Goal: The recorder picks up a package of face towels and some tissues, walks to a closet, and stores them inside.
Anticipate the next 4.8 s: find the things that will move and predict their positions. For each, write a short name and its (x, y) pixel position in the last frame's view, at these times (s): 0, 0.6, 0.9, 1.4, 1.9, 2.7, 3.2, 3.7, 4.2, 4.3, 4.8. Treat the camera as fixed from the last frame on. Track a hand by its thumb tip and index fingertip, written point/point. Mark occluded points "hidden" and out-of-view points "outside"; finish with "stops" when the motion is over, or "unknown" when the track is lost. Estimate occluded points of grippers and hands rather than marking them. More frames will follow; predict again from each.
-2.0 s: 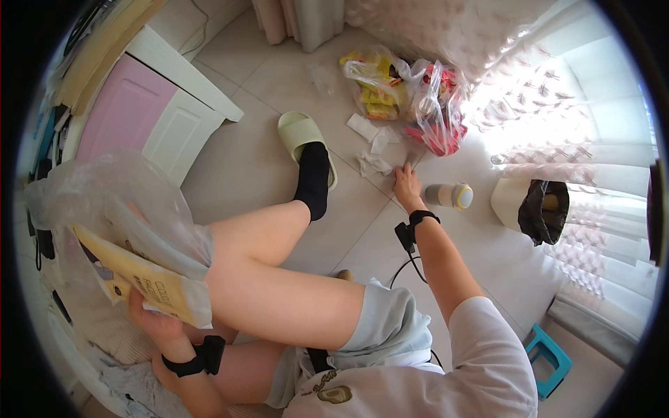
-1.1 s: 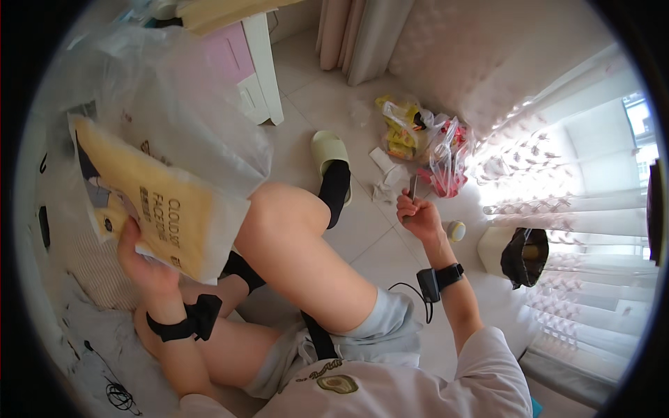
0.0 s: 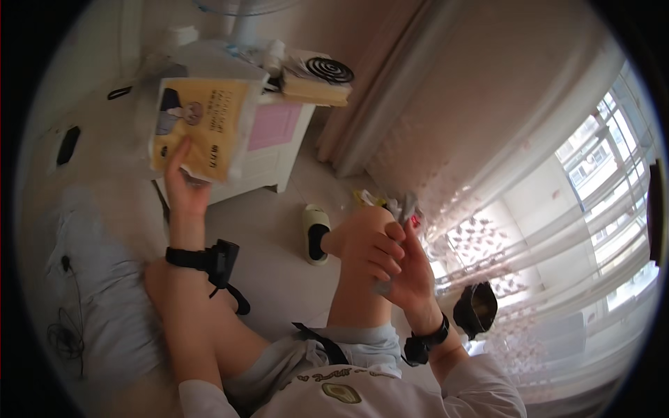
yellow face towel package: (201, 127) (202, 116) (255, 126) (365, 179) (344, 189) (356, 191) (355, 193) stops
clear plastic bag: (199, 63) (213, 40) (254, 55) (357, 108) (339, 132) (348, 140) stops
pale blue-white tissue pack: hidden hidden hidden (427, 181) (383, 188) (393, 188) (392, 189) (391, 193) stops
slim grey utility knife: (389, 270) (408, 227) (430, 238) (397, 254) hidden hidden hidden hidden hidden hidden hidden
left hand: (183, 137)/(185, 125) (188, 123)/(189, 110) (243, 128)/(242, 116) (348, 170)/(349, 161) (335, 183)/(339, 180) (348, 185)/(349, 183) (346, 186)/(349, 184) stops
right hand: (408, 217)/(396, 230) (429, 209)/(418, 209) (442, 222)/(440, 227) (408, 220)/(402, 215) (377, 237)/(367, 233) (381, 243)/(373, 241) (380, 245)/(373, 243) stops

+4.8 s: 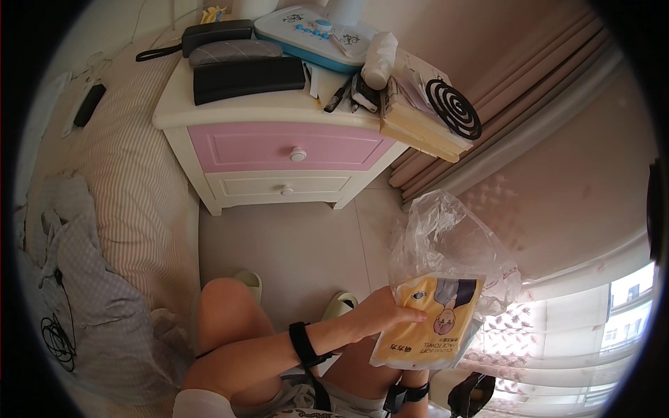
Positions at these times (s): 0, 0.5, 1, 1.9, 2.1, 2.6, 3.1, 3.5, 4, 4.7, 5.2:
yellow face towel package: (431, 321) (432, 316) (429, 246) hidden hidden hidden hidden hidden hidden hidden hidden
clear plastic bag: (454, 242) (458, 236) (426, 209) hidden hidden hidden hidden hidden hidden hidden hidden
slim grey utility knife: hidden hidden hidden (600, 291) (624, 324) hidden hidden hidden hidden hidden hidden
left hand: (426, 312)/(428, 297) (425, 308)/(425, 291) (407, 241)/(403, 228) unknown
right hand: (423, 337)/(418, 337) (421, 334)/(416, 334) (419, 295)/(416, 295) (596, 277)/(599, 289) (624, 305)/(625, 314) unknown

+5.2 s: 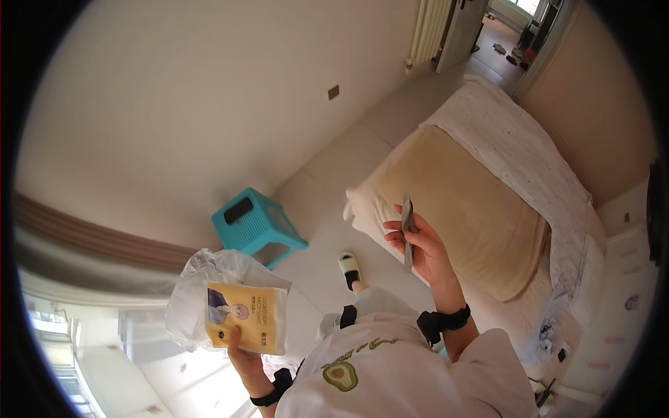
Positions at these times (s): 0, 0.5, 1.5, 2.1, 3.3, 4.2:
yellow face towel package: (246, 318) (203, 175) (276, 43) (357, 9) (433, 7) (449, 2)
clear plastic bag: (209, 280) (174, 149) (289, 29) (371, 0) (440, 2) (469, 7)
pale blue-white tissue pack: (267, 282) hidden hidden (376, 11) (447, 10) (467, 8)
slim grey utility knife: (408, 234) (323, 93) (378, 34) (413, 31) (455, 12) (477, 10)
left hand: (232, 324)/(229, 309) (191, 176)/(193, 174) (270, 38)/(271, 41) (350, 4)/(351, 7) (426, 1)/(427, 6) outside/(447, 1)
right hand: (409, 221)/(397, 201) (319, 84)/(316, 80) (384, 28)/(376, 31) (419, 30)/(414, 29) (451, 9)/(453, 12) (476, 9)/(479, 11)

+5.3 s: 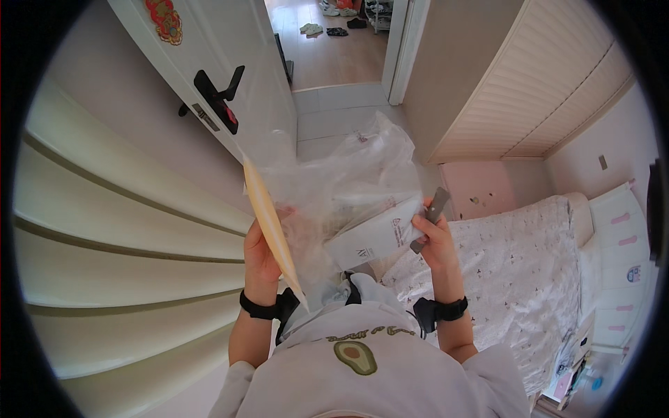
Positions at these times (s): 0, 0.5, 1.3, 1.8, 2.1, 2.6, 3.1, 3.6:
yellow face towel package: (272, 228) (202, 167) (166, 225) (219, 202) (261, 192) (224, 201) (284, 198) (305, 198)
clear plastic bag: (334, 183) (246, 144) (252, 179) (268, 169) (335, 158) (364, 151) (324, 139) (330, 134)
pale blue-white tissue pack: (376, 236) (294, 195) (306, 202) (299, 204) (320, 200) (349, 194) hidden hidden
slim grey utility knife: (430, 219) (324, 220) (346, 212) (338, 225) (349, 225) (381, 224) (359, 235) (366, 235)
left hand: (262, 212)/(275, 203) (200, 170)/(205, 160) (168, 223)/(172, 205) (202, 208)/(215, 189) (233, 200)/(232, 185) (207, 216)/(198, 206) (286, 229)/(302, 219) (308, 241)/(331, 226)
right hand: (417, 215)/(417, 198) (328, 180)/(305, 184) (333, 179)/(331, 183) (330, 179)/(318, 186) (341, 195)/(332, 198) (379, 190)/(375, 190) (347, 193)/(338, 201) (351, 196)/(344, 202)

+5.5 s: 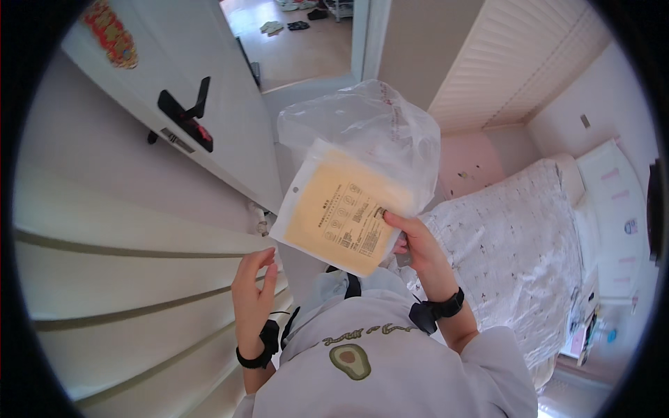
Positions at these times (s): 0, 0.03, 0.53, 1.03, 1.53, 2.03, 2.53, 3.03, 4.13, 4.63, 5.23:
yellow face towel package: (343, 209) (349, 207) (389, 180) (501, 176) (525, 186) (525, 183) (526, 181) (526, 178) (515, 173) (527, 173) (518, 173)
clear plastic bag: (371, 131) (379, 128) (451, 135) (565, 154) (582, 171) (585, 173) (587, 170) (590, 169) (581, 169) (589, 170) (584, 167)
slim grey utility knife: (403, 254) (409, 254) (423, 247) (514, 265) (526, 268) (523, 267) (524, 268) (527, 269) (517, 265) (528, 266) (522, 264)
left hand: (275, 263)/(271, 248) (277, 263)/(274, 250) (300, 272)/(301, 265) (380, 303)/(381, 296) unknown
right hand: (390, 212)/(384, 213) (394, 211)/(388, 212) (428, 202)/(417, 199) (528, 215)/(516, 209) (544, 223)/(535, 215) (543, 224)/(533, 211) (545, 224)/(534, 212) (549, 223)/(538, 219) (541, 220)/(527, 211) (549, 223)/(539, 214) (543, 220)/(530, 210)

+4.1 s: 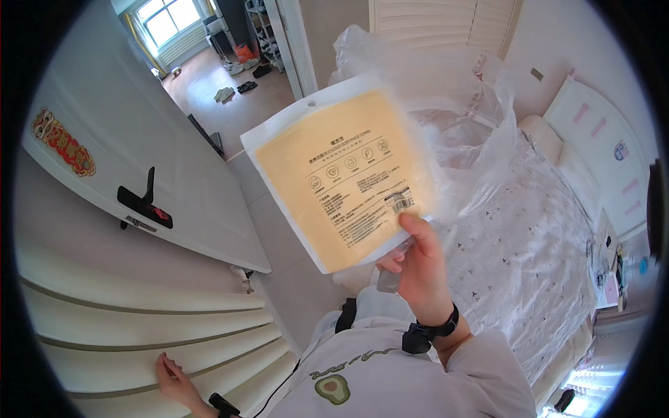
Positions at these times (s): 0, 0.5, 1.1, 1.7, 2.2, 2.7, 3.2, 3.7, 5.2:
yellow face towel package: (343, 175) (352, 168) (349, 173) (361, 158) (373, 153) (370, 155) (367, 150) (339, 190) (230, 271)
clear plastic bag: (450, 120) (463, 114) (455, 115) (470, 111) (479, 115) (468, 117) (471, 114) (446, 117) (380, 164)
slim grey utility knife: (391, 274) (403, 272) (399, 271) (412, 263) (418, 264) (412, 257) (420, 259) (417, 279) (412, 277)
left hand: (165, 357)/(163, 351) (164, 351)/(164, 347) (165, 373)/(161, 366) (167, 370)/(163, 365) (175, 373)/(172, 370) (172, 372)/(169, 368) (169, 376)/(166, 373) (200, 342)/(201, 334) (204, 297)/(204, 287)
right hand: (410, 210)/(387, 208) (421, 210)/(399, 205) (415, 209)/(392, 204) (428, 205)/(408, 200) (426, 206)/(411, 197) (421, 199)/(403, 192) (424, 201)/(410, 196) (410, 220)/(390, 220) (392, 226)/(382, 235)

